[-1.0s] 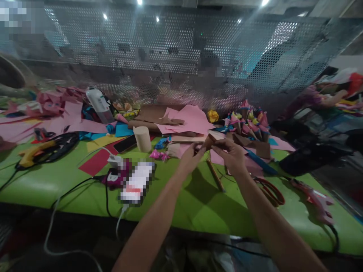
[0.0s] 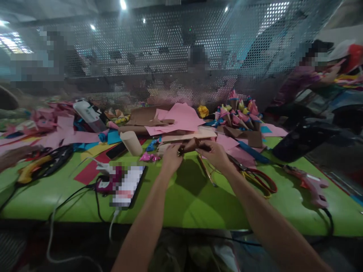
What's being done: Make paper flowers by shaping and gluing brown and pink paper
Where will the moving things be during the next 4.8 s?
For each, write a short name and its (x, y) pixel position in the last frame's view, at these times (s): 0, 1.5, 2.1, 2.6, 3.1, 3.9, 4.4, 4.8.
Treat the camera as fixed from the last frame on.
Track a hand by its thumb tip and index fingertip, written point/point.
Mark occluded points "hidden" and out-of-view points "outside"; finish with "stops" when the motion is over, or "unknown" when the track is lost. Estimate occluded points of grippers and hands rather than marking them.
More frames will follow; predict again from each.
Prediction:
brown paper cone: (190, 145) (184, 150) stops
beige tissue roll: (132, 143) (153, 130) (187, 154) (178, 152) (179, 147) (180, 135) (164, 138) (151, 141)
beige tissue piece: hidden hidden hidden (225, 139) (202, 149) (193, 154) (205, 148) (202, 146)
left hand: (182, 156)/(184, 147) (151, 123)/(153, 122) (178, 140)/(188, 141) (178, 143)/(180, 143) unknown
right hand: (196, 150)/(195, 149) (197, 146)/(194, 137) (202, 140)/(205, 143) (262, 119)/(254, 118) (209, 144)/(209, 130) (197, 159)/(197, 164) (199, 148)/(200, 147) (204, 145)/(201, 135)

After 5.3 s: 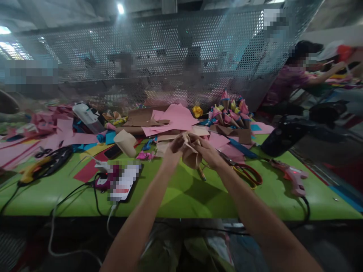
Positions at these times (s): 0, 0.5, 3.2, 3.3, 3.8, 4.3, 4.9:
beige tissue piece: (191, 150) (173, 146) (222, 133) (209, 132) (189, 139) (188, 146) (187, 146)
left hand: (190, 148)/(184, 137) (167, 135)/(169, 131) unknown
right hand: (190, 146)/(184, 138) (184, 152)/(181, 141) (215, 130)/(208, 120) (208, 128)/(204, 121) (194, 136)/(196, 135) (191, 140)/(194, 137) (196, 138)/(193, 140)

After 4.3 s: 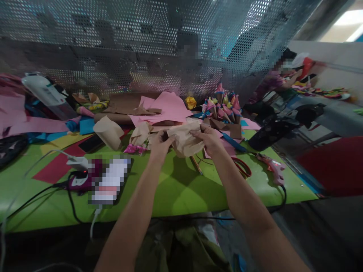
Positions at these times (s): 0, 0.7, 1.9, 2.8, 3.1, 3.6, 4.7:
beige tissue piece: (185, 139) (185, 140) (183, 138) (182, 137) (182, 134) (184, 132) (201, 125)
right hand: (190, 133)/(191, 130) (195, 131)/(192, 133) (190, 134)/(188, 130) (191, 137)/(187, 132) (188, 137)/(187, 132) (188, 137)/(187, 128) (198, 125)/(200, 124)

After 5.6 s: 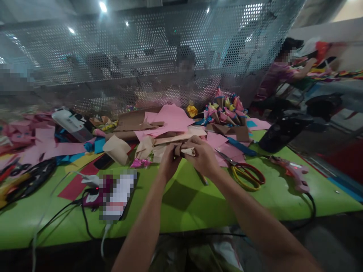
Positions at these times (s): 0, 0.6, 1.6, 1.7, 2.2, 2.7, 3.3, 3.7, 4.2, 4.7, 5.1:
beige tissue piece: (189, 151) (183, 146) hidden hidden hidden hidden hidden hidden hidden hidden hidden
right hand: (185, 152)/(179, 153) (186, 149)/(181, 149) (179, 153)/(175, 151) (178, 155)/(174, 151) (175, 160)/(175, 154) (177, 157)/(176, 153) (177, 160)/(174, 156) (177, 160)/(174, 153) (176, 158)/(173, 154) (176, 160)/(173, 156) (175, 161)/(172, 155)

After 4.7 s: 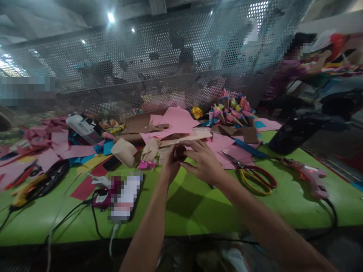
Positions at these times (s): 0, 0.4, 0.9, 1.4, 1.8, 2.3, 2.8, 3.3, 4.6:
brown paper cone: (180, 153) (179, 153) (179, 153) (180, 153) (181, 154) (180, 152) (179, 151) (181, 151) (137, 146)
left hand: (187, 159)/(184, 151) (184, 160)/(182, 149) (187, 158)/(185, 149) (186, 160)/(185, 150) (187, 160)/(184, 152) (190, 157)/(184, 151) (186, 156)/(183, 146) (184, 159)/(184, 146) (146, 141)/(146, 142)
right hand: (181, 162)/(178, 158) (181, 163)/(177, 157) (181, 163)/(178, 158) (182, 162)/(179, 157) (182, 163)/(180, 160) (184, 156)/(182, 156) (183, 158)/(180, 150) (185, 160)/(180, 154) (171, 159)/(169, 158)

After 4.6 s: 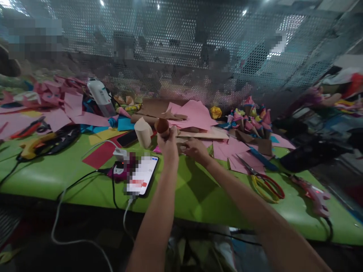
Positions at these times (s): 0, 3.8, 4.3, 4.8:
brown paper cone: (162, 128) hidden (204, 143) (204, 143)
right hand: (184, 149)/(183, 148) (205, 153)/(203, 152) (213, 148)/(209, 143) (212, 147)/(208, 145)

